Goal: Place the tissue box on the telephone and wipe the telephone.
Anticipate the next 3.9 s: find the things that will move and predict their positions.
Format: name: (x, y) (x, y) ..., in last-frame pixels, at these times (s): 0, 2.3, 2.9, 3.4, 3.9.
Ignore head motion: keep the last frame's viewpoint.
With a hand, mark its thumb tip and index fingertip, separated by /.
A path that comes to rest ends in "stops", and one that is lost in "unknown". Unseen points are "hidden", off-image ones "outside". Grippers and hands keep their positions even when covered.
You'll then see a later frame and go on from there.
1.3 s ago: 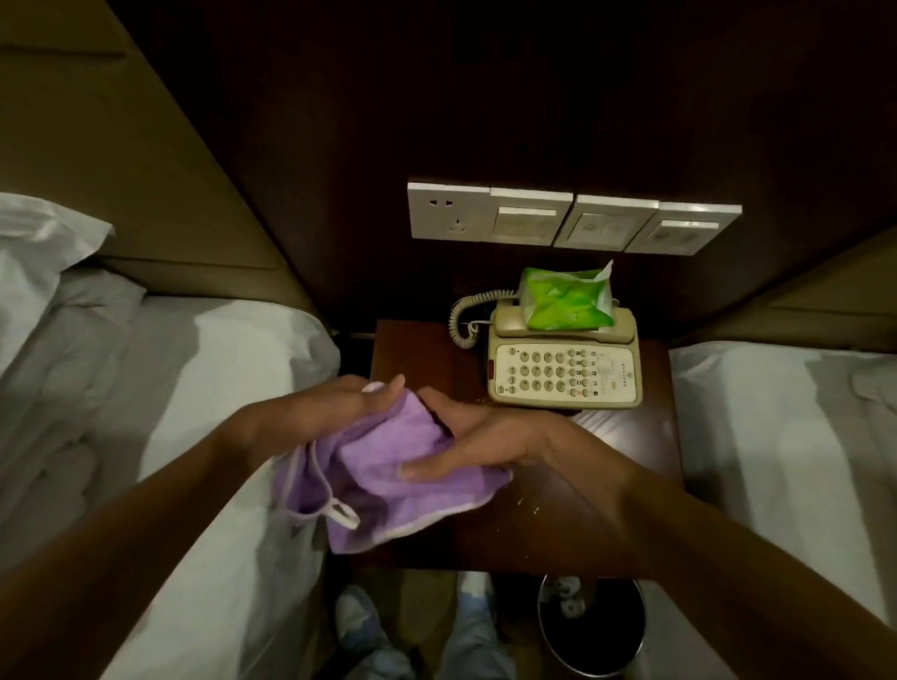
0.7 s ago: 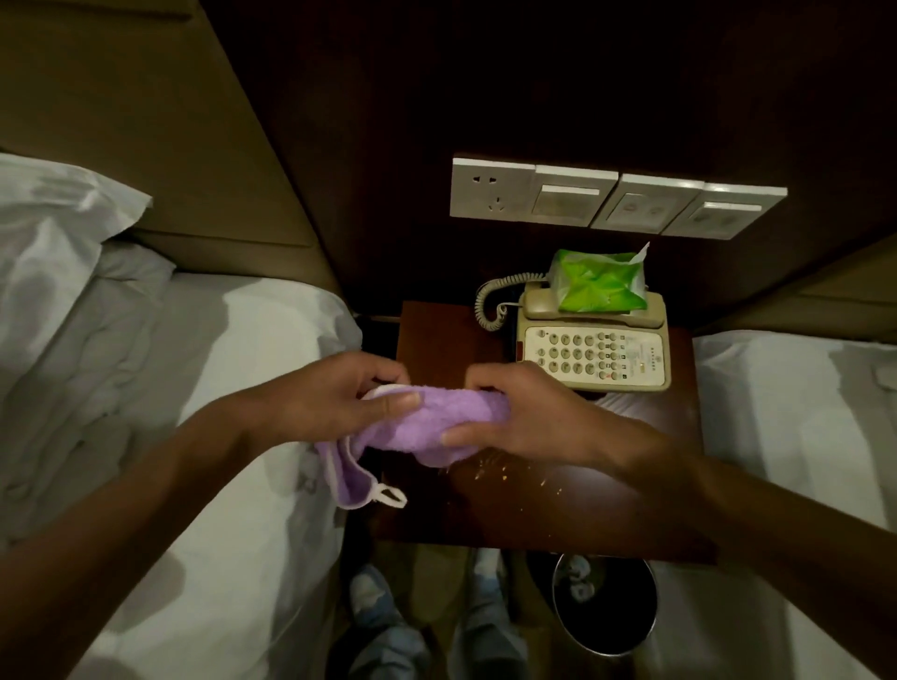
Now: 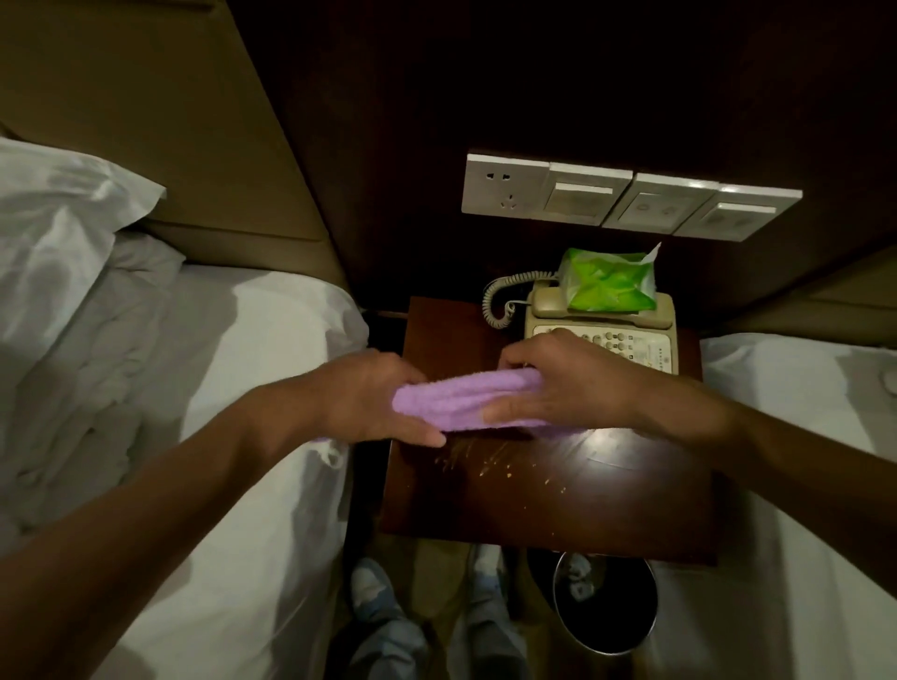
purple cleaning cloth: (460, 401) (449, 366) (448, 393) (445, 456) (446, 375)
left hand: (447, 439)/(420, 419) (453, 347)/(448, 313) (459, 395)/(457, 356) (471, 483)/(464, 419) (452, 382)/(451, 335)
right hand: (482, 414)/(515, 399) (460, 357)/(475, 315) (465, 406)/(470, 358) (472, 480)/(482, 431) (461, 371)/(468, 332)

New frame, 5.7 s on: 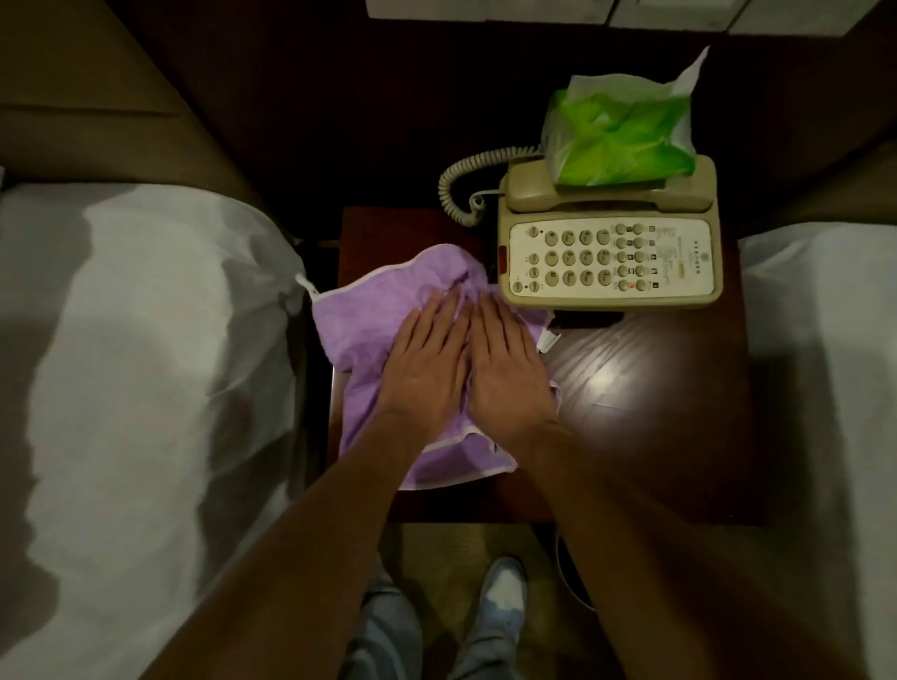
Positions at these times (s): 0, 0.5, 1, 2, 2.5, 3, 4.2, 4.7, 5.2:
purple cleaning cloth: (432, 365) (498, 440) (500, 408) (562, 455) (582, 425) (610, 392) (691, 359) (697, 337) (681, 433)
left hand: (465, 355)/(463, 301) (529, 461)/(533, 400) (519, 405)/(498, 348) (578, 481)/(565, 438) (590, 397)/(574, 341) (615, 358)/(621, 309) (690, 346)/(690, 292) (700, 344)/(686, 291) (690, 448)/(684, 409)
right hand: (479, 360)/(480, 308) (529, 475)/(544, 416) (527, 383)/(512, 333) (597, 489)/(603, 450) (609, 388)/(633, 351) (627, 342)/(652, 306) (701, 307)/(709, 269) (716, 272)/(714, 241) (696, 402)/(714, 362)

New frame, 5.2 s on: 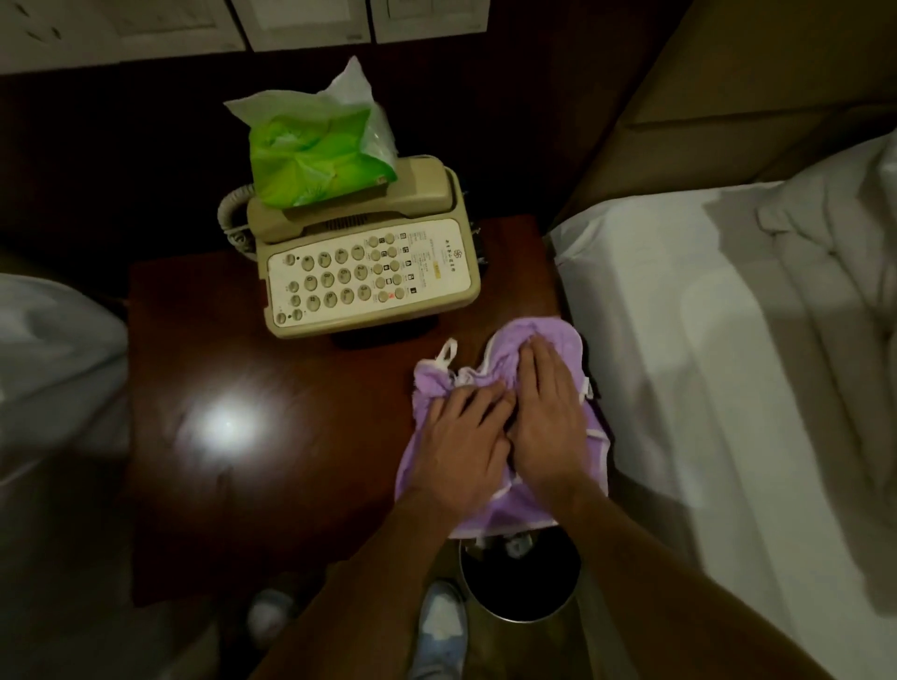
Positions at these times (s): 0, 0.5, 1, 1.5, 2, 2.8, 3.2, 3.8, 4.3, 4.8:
purple cleaning cloth: (507, 428) (509, 448) (512, 302) (521, 315) (504, 448) (501, 362) (459, 474) (182, 422) (280, 469) (466, 420)
left hand: (510, 442)/(511, 402) (498, 478)/(503, 409) (511, 325)/(498, 261) (493, 357)/(498, 308) (458, 518)/(470, 463) (505, 369)/(505, 324) (447, 504)/(472, 453) (232, 422)/(239, 386) (284, 532)/(311, 445) (475, 433)/(500, 377)
right hand: (516, 394)/(532, 350) (505, 426)/(533, 372) (494, 254)/(490, 215) (501, 298)/(491, 260) (484, 449)/(491, 394) (507, 315)/(522, 277) (471, 439)/(498, 398) (251, 383)/(242, 321) (323, 447)/(303, 392) (490, 387)/(510, 343)

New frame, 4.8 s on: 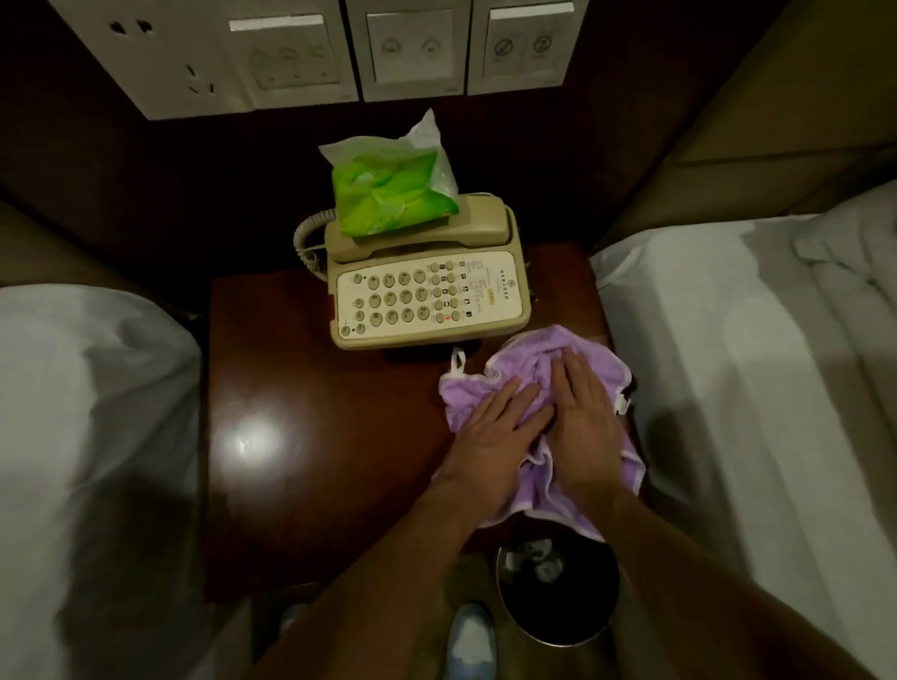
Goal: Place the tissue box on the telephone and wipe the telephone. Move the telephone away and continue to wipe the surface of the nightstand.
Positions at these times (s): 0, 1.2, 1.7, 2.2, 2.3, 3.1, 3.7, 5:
purple cleaning cloth: (544, 428) (484, 389) (484, 389) (484, 389) (484, 389) (552, 408) (497, 267) (494, 412)
beige corded telephone: (426, 276) (425, 280) (332, 299) (264, 315) stops
green tissue pack: (392, 186) (393, 192) (275, 202) (192, 212) stops
left hand: (527, 447)/(552, 393) (387, 270)/(351, 275) (288, 297)/(269, 292) (223, 319)/(223, 306) (221, 316)/(220, 308) (549, 442)/(555, 374) (454, 277)/(457, 259) (481, 452)/(448, 392)
right hand: (541, 403)/(559, 362) (466, 265)/(508, 235) (366, 279)/(425, 240) (290, 287)/(374, 244) (292, 280)/(375, 244) (556, 416)/(559, 374) (489, 278)/(486, 240) (481, 440)/(476, 380)

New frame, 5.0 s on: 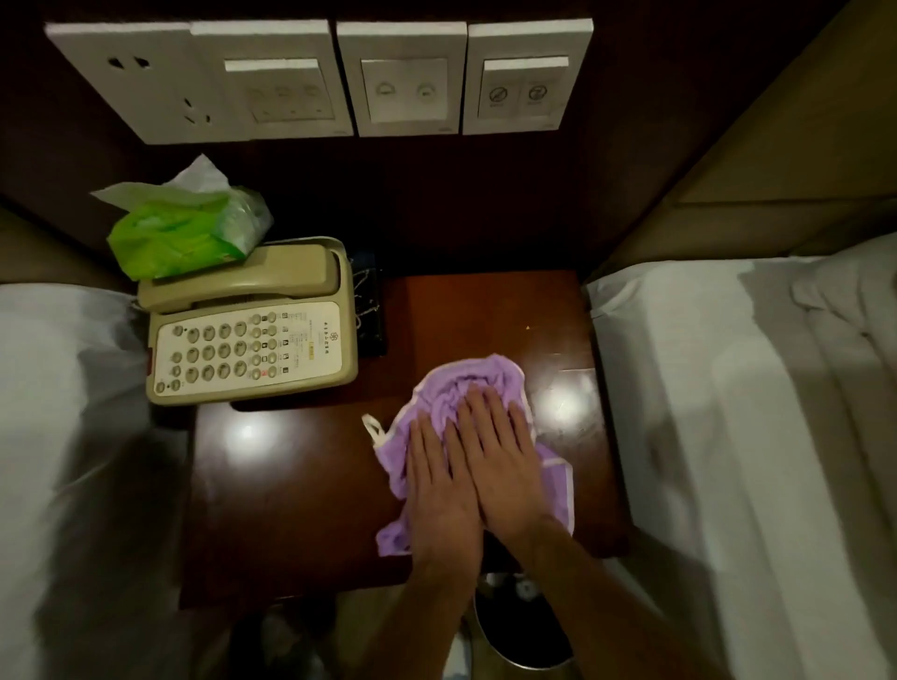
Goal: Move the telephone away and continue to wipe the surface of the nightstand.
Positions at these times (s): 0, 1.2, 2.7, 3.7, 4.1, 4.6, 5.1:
purple cleaning cloth: (469, 451) (542, 438) (475, 390) (525, 362) (538, 417) (501, 513) (302, 471)
left hand: (463, 476)/(434, 414) (533, 461)/(550, 397) (461, 417)/(459, 352) (518, 374)/(519, 321) (528, 435)/(553, 376) (455, 585)/(485, 510) (235, 531)/(246, 454)
right hand: (463, 465)/(462, 406) (537, 453)/(556, 408) (462, 408)/(471, 340) (526, 355)/(541, 312) (552, 423)/(570, 380) (490, 553)/(502, 508) (238, 508)/(263, 434)

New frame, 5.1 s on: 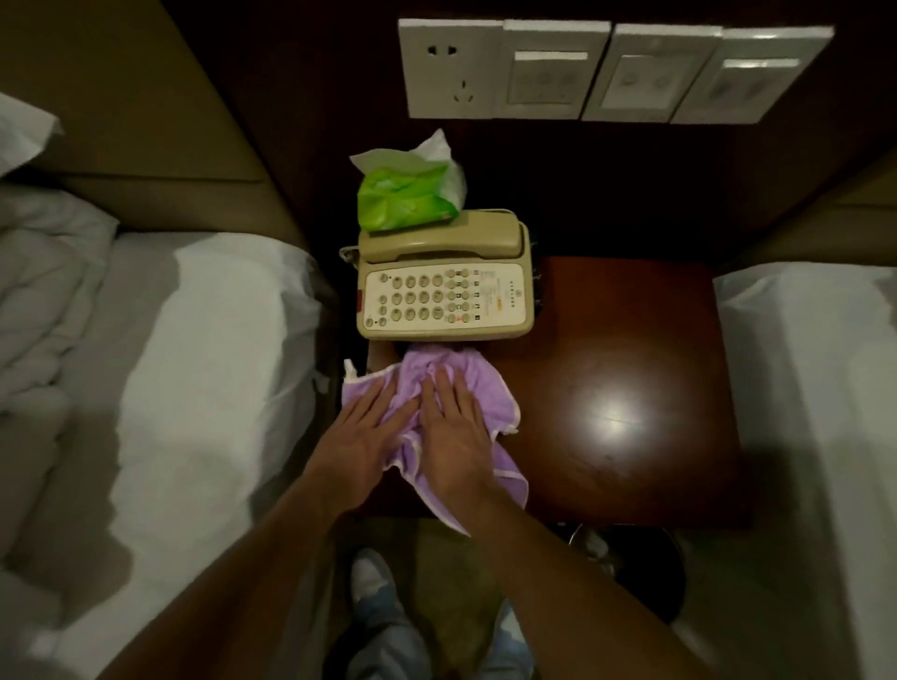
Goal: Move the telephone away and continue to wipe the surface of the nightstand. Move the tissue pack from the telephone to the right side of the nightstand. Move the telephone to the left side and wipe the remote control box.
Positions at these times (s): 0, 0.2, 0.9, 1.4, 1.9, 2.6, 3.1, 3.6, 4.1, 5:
purple cleaning cloth: (428, 423) (427, 441) (565, 458) (583, 474) stops
green tissue pack: (409, 193) (409, 193) (409, 193) (409, 193) (403, 192) (520, 186) (711, 280) (706, 273) (706, 267) (690, 252)
left hand: (397, 457)/(415, 391) (395, 509)/(407, 443) (548, 498)/(573, 434) (551, 356)/(558, 313) (381, 184)/(359, 212) (488, 194)/(477, 194) (672, 286)/(673, 292) (664, 288)/(667, 292) (655, 286)/(654, 261) (419, 289)/(403, 302)
right hand: (404, 437)/(428, 377) (410, 469)/(419, 408) (584, 473)/(585, 432) (606, 351)/(627, 326) (426, 163)/(464, 166) (566, 193)/(573, 175) (735, 292)/(735, 287) (748, 280)/(743, 275) (728, 290)/(750, 274) (497, 218)/(508, 227)

